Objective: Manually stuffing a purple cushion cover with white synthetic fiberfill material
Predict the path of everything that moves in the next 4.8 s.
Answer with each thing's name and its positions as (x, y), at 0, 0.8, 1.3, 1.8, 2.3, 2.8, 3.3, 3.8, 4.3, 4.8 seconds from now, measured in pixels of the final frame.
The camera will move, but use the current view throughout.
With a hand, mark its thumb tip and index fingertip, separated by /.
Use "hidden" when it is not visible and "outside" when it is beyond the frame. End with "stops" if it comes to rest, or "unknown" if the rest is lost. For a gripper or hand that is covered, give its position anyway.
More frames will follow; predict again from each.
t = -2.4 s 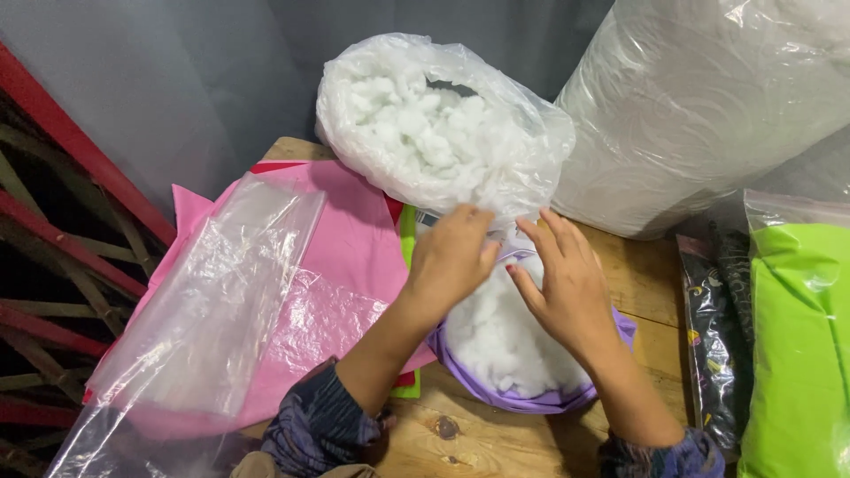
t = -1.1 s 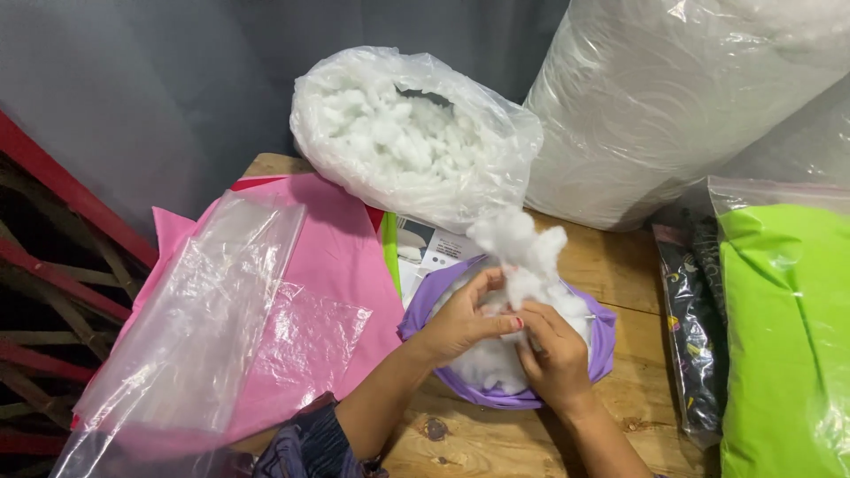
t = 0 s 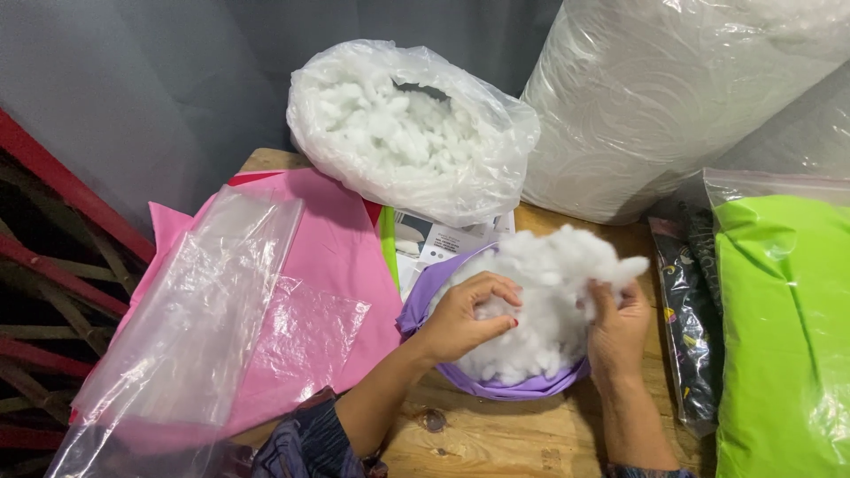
clump of white fiberfill: (568, 272) (624, 307) (527, 320) (613, 319) (528, 341) (618, 318) (596, 310) (531, 321) (639, 302) (551, 304)
left hand: (515, 325)/(517, 307) (487, 299)/(494, 258) (503, 295)/(496, 285) (491, 280)/(491, 257) (500, 325)/(525, 272) (467, 283)/(488, 268) (519, 323)/(532, 295) (492, 330)/(492, 314) (516, 313)/(514, 297) (506, 313)/(519, 271)
right hand: (590, 278)/(598, 273) (612, 282)/(614, 255) (530, 318)/(540, 277) (610, 304)/(599, 285) (522, 325)/(525, 302) (580, 300)/(576, 291) (611, 287)/(595, 264) (534, 315)/(524, 298) (607, 291)/(602, 265) (579, 317)/(585, 297)

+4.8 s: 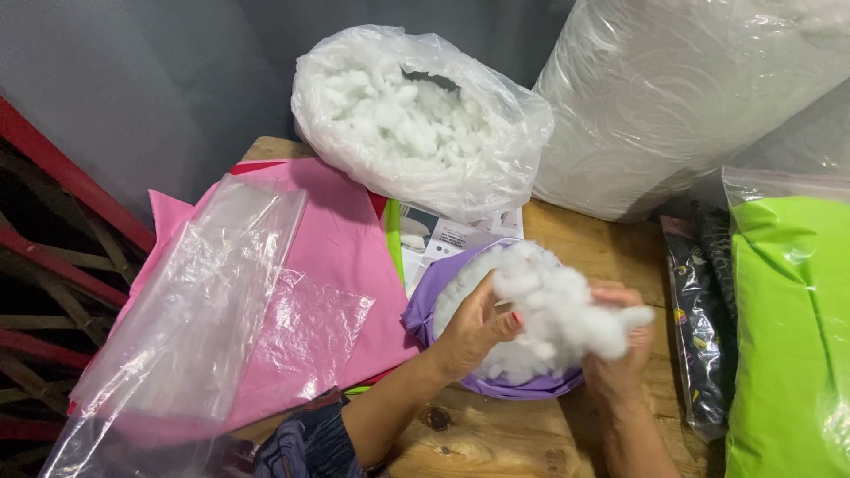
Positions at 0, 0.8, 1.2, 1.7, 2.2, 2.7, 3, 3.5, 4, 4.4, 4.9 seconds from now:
clump of white fiberfill: (563, 305) (504, 279) (469, 259) (511, 280) (508, 286) (493, 279) (454, 250) (467, 257) (493, 290) (478, 264) (446, 241)
left hand: (519, 315)/(530, 270) (504, 287)/(497, 248) (475, 268)/(473, 234) (508, 289)/(511, 258) (514, 308)/(517, 260) (508, 301)/(508, 260) (485, 278)/(474, 231) (493, 285)/(483, 244) (507, 320)/(514, 269) (495, 291)/(499, 253) (476, 262)/(468, 235)
right hand: (591, 319)/(598, 298) (570, 303)/(569, 302) (630, 284)/(642, 284) (537, 315)/(543, 294) (563, 317)/(572, 297) (586, 299)/(589, 295) (640, 283)/(650, 284) (521, 319)/(512, 304) (531, 330)/(550, 292) (622, 295)/(634, 292) (633, 292)/(628, 281)

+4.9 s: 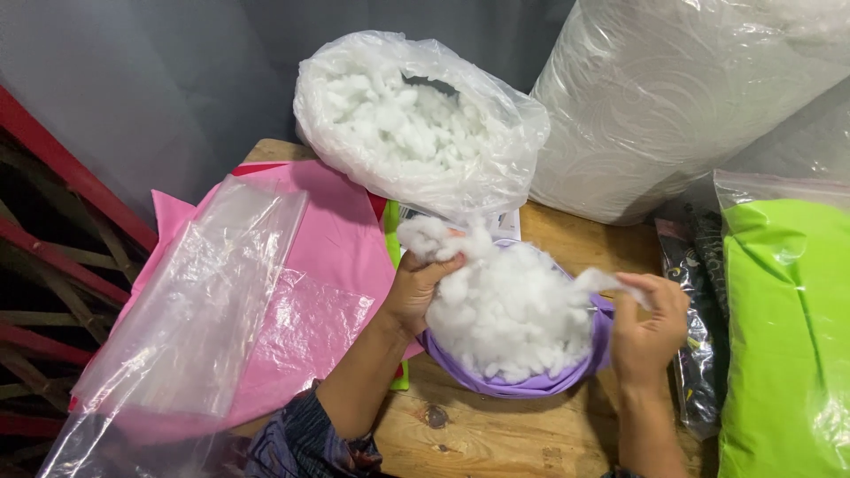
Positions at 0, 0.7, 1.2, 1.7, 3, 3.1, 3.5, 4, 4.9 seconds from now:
clump of white fiberfill: (442, 242) (455, 248) (456, 261) (483, 284) (422, 246) (432, 251) (447, 261) (461, 264) (442, 247)
left hand: (472, 262)/(465, 235) (482, 274)/(484, 263) (489, 290)/(487, 275) (519, 322)/(524, 279) (458, 248)/(462, 246) (478, 273)/(472, 265) (491, 282)/(483, 267) (494, 300)/(493, 279) (460, 249)/(495, 258)
right hand: (625, 292)/(620, 282) (579, 301)/(574, 276) (527, 316)/(538, 282) (547, 311)/(547, 311) (649, 286)/(655, 290) (613, 281)/(621, 284) (534, 326)/(518, 299) (493, 331)/(499, 303) (534, 310)/(529, 289)

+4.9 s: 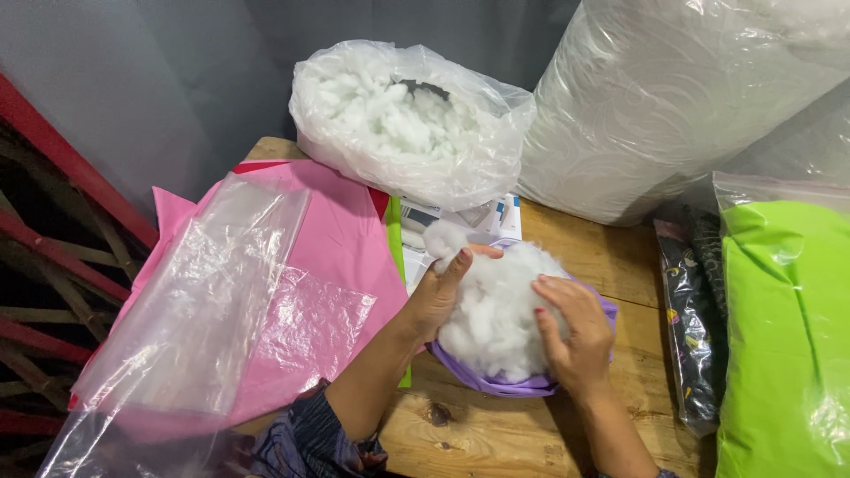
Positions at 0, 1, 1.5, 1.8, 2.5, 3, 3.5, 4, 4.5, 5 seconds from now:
clump of white fiberfill: (449, 244) (478, 263) (470, 265) (514, 300) (477, 271) (486, 282) (449, 252) (462, 267) stops
left hand: (468, 247)/(501, 255) (500, 278)/(505, 280) (514, 288)/(505, 270) (544, 338)/(530, 302) (493, 296)/(489, 276) (505, 306)/(516, 286) (492, 274)/(486, 261) (492, 302)/(505, 282) (489, 295)/(498, 279) (480, 300)/(506, 276)
right hand: (539, 308)/(534, 287) (576, 304)/(582, 297) (596, 287)/(603, 290) (543, 308)/(553, 310) (539, 326)/(533, 333) (515, 350)/(539, 312) (582, 298)/(578, 281) (576, 298)/(570, 282) (586, 300)/(591, 289) (573, 301)/(570, 281)

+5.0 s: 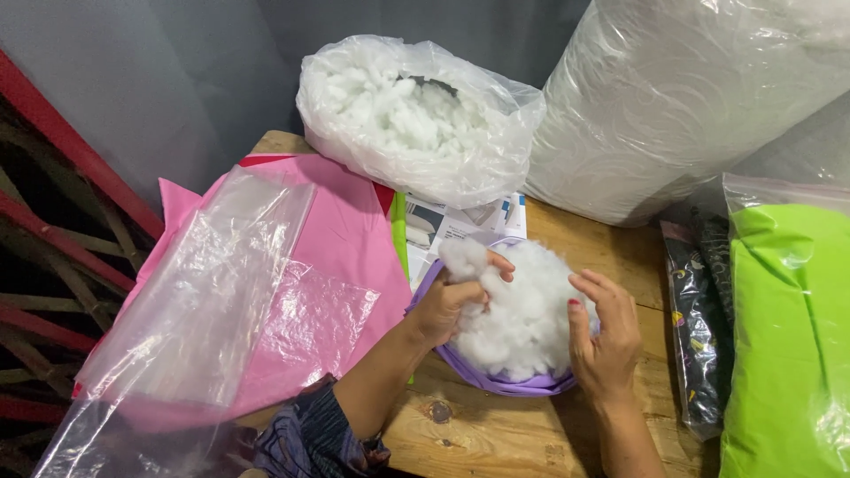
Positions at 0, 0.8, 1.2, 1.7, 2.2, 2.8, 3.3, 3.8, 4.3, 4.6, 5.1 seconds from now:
clump of white fiberfill: (465, 259) (492, 276) (498, 284) (463, 259) (421, 239) (447, 252) (453, 259) (605, 326) (611, 314) (630, 304) (610, 319)
left hand: (483, 297)/(510, 274) (514, 309)/(516, 286) (523, 313)/(520, 293) (494, 262)/(499, 283) (445, 226)/(459, 243) (477, 247)/(492, 267) (482, 253)/(506, 268) (481, 310)/(523, 274) (520, 313)/(529, 264) (494, 303)/(521, 265) (527, 323)/(531, 270)
right hand: (577, 300)/(574, 280) (576, 309)/(579, 303) (534, 337)/(539, 301) (583, 316)/(588, 308) (528, 309)/(518, 281) (507, 325)/(503, 286) (513, 342)/(508, 326) (584, 325)/(604, 314) (590, 304)/(598, 306) (621, 297)/(632, 293) (585, 312)/(593, 311)

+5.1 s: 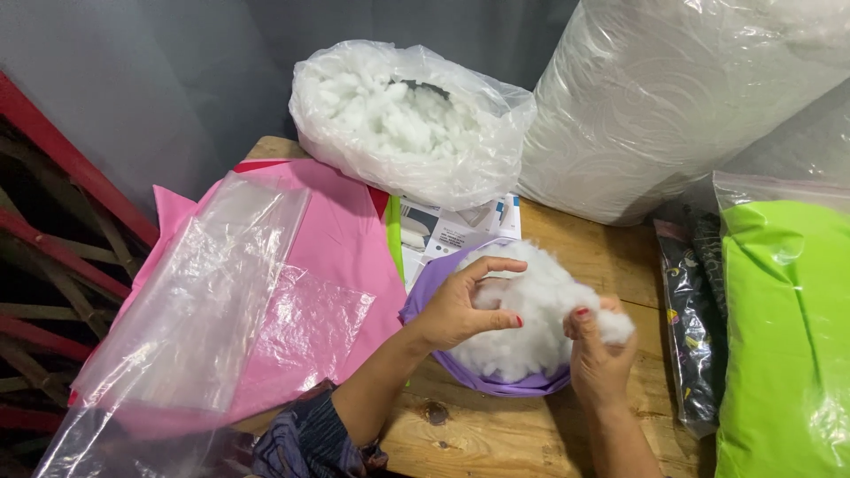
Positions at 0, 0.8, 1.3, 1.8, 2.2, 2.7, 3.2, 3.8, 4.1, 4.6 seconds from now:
clump of white fiberfill: (603, 319) (546, 316) (531, 335) (593, 315) (608, 316) (603, 305) (570, 301) (542, 299) (535, 292) (522, 301)
left hand: (520, 323)/(523, 271) (496, 286)/(510, 254) (495, 318)/(498, 310) (492, 310)/(505, 298) (526, 323)/(529, 287) (532, 341)/(544, 318) (538, 338)/(534, 311) (510, 295)/(515, 288) (494, 275)/(497, 268) (484, 281)/(505, 279)
right hand: (578, 311)/(586, 311) (531, 319)/(534, 304) (517, 343)/(519, 344) (562, 311)/(564, 309) (579, 301)/(572, 292) (578, 292)/(574, 283) (581, 309)/(568, 272) (561, 316)/(579, 292) (594, 304)/(612, 287) (564, 295)/(555, 280)

